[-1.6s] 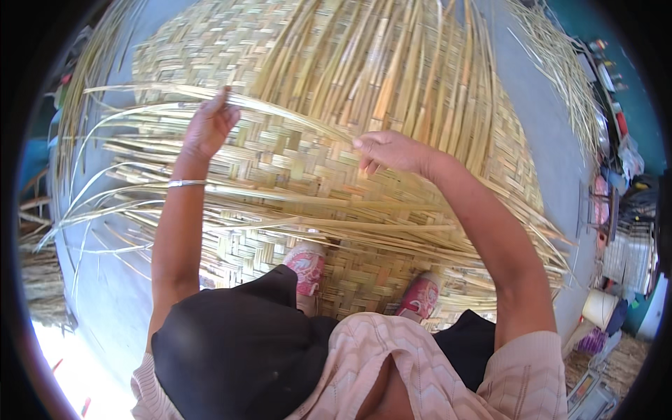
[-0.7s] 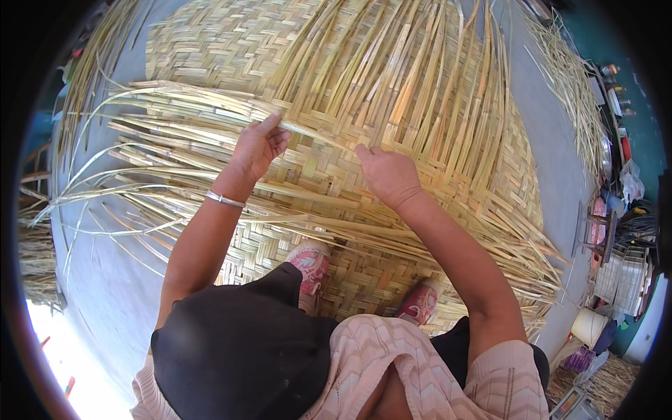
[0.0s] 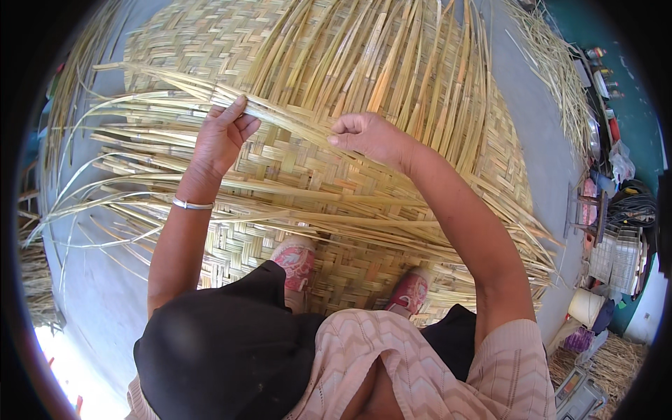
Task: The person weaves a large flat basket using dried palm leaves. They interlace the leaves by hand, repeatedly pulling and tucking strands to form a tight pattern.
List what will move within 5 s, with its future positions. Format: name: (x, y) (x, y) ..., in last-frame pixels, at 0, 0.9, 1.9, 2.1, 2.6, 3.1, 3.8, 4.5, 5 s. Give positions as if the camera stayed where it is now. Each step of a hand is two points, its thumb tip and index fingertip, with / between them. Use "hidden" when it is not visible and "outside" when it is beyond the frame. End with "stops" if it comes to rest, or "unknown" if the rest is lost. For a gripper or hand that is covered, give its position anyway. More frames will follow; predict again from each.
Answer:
bunch of long dried palm strips: (310, 130) (338, 152) (332, 116) (344, 99) (334, 59) (337, 57) (329, 71) (320, 71) (315, 84)
left hand: (239, 98)/(243, 99) (195, 86)/(195, 86) (309, 38)/(300, 32) (265, 64)/(254, 62) (269, 62)/(267, 63) (262, 33)/(272, 41) (277, 39)/(291, 50) (288, 32)/(296, 36) (180, 31)/(190, 33)
right hand: (329, 139)/(332, 144) (359, 167)/(357, 184) (333, 140)/(333, 139) (341, 103)/(348, 99) (333, 62)/(338, 54) (328, 55)/(333, 53) (322, 53)/(318, 52) (303, 75)/(294, 76) (323, 96)/(324, 103)

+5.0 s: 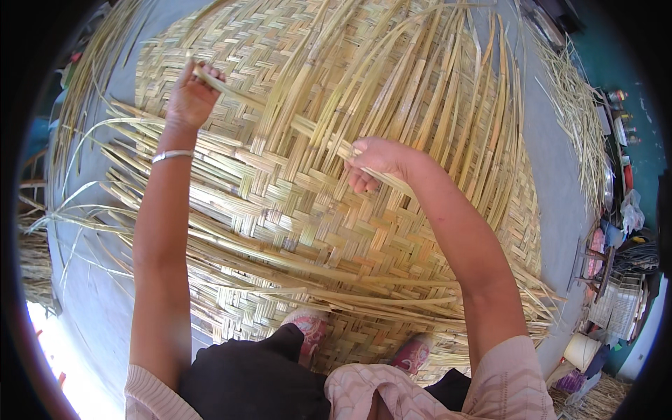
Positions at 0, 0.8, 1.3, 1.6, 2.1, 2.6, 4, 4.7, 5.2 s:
bunch of long dried palm strips: (342, 148) (342, 155) (346, 160) (343, 161) (337, 169) (338, 166) (340, 160) stops
left hand: (193, 61)/(204, 64) (220, 101)/(221, 104) (216, 101)/(204, 104) (259, 125)/(256, 117) (251, 136)/(249, 135) (252, 133)/(254, 129) (249, 112)/(242, 110) (220, 112)/(228, 109) (217, 113)/(216, 114)
right hand: (350, 161)/(350, 167) (360, 164)/(370, 176) (356, 164)/(365, 175) (353, 164)/(367, 176) (345, 174)/(359, 186) (347, 171)/(360, 184) (348, 166)/(359, 166) (347, 163)/(361, 167) (349, 164)/(362, 172)

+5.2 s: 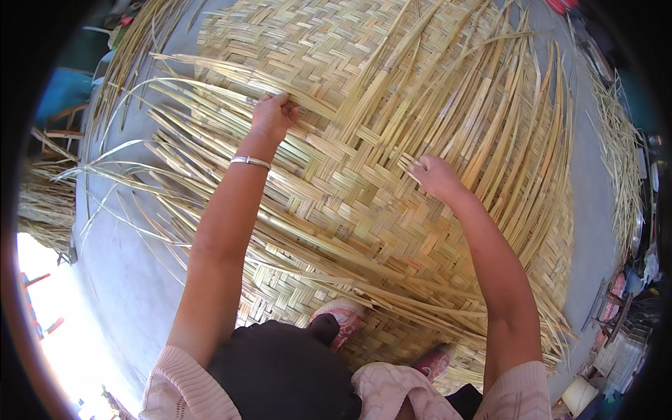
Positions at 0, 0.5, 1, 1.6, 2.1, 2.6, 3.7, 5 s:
bunch of long dried palm strips: (405, 162) (409, 159) (403, 162) (401, 162) (402, 170) (444, 193) (445, 121) (437, 109)
left hand: (285, 92)/(284, 93) (285, 93)/(283, 94) (284, 93)/(271, 88) (356, 156)/(363, 135) (345, 159)/(358, 145) (410, 161)/(420, 150) (419, 156)/(412, 153) (439, 155)/(428, 154)
right hand: (412, 166)/(421, 176) (416, 160)/(423, 171) (407, 166)/(415, 171) (405, 172)/(413, 171) (407, 179)/(415, 173) (475, 219)/(462, 216) (494, 146)/(507, 133) (483, 148)/(477, 150)

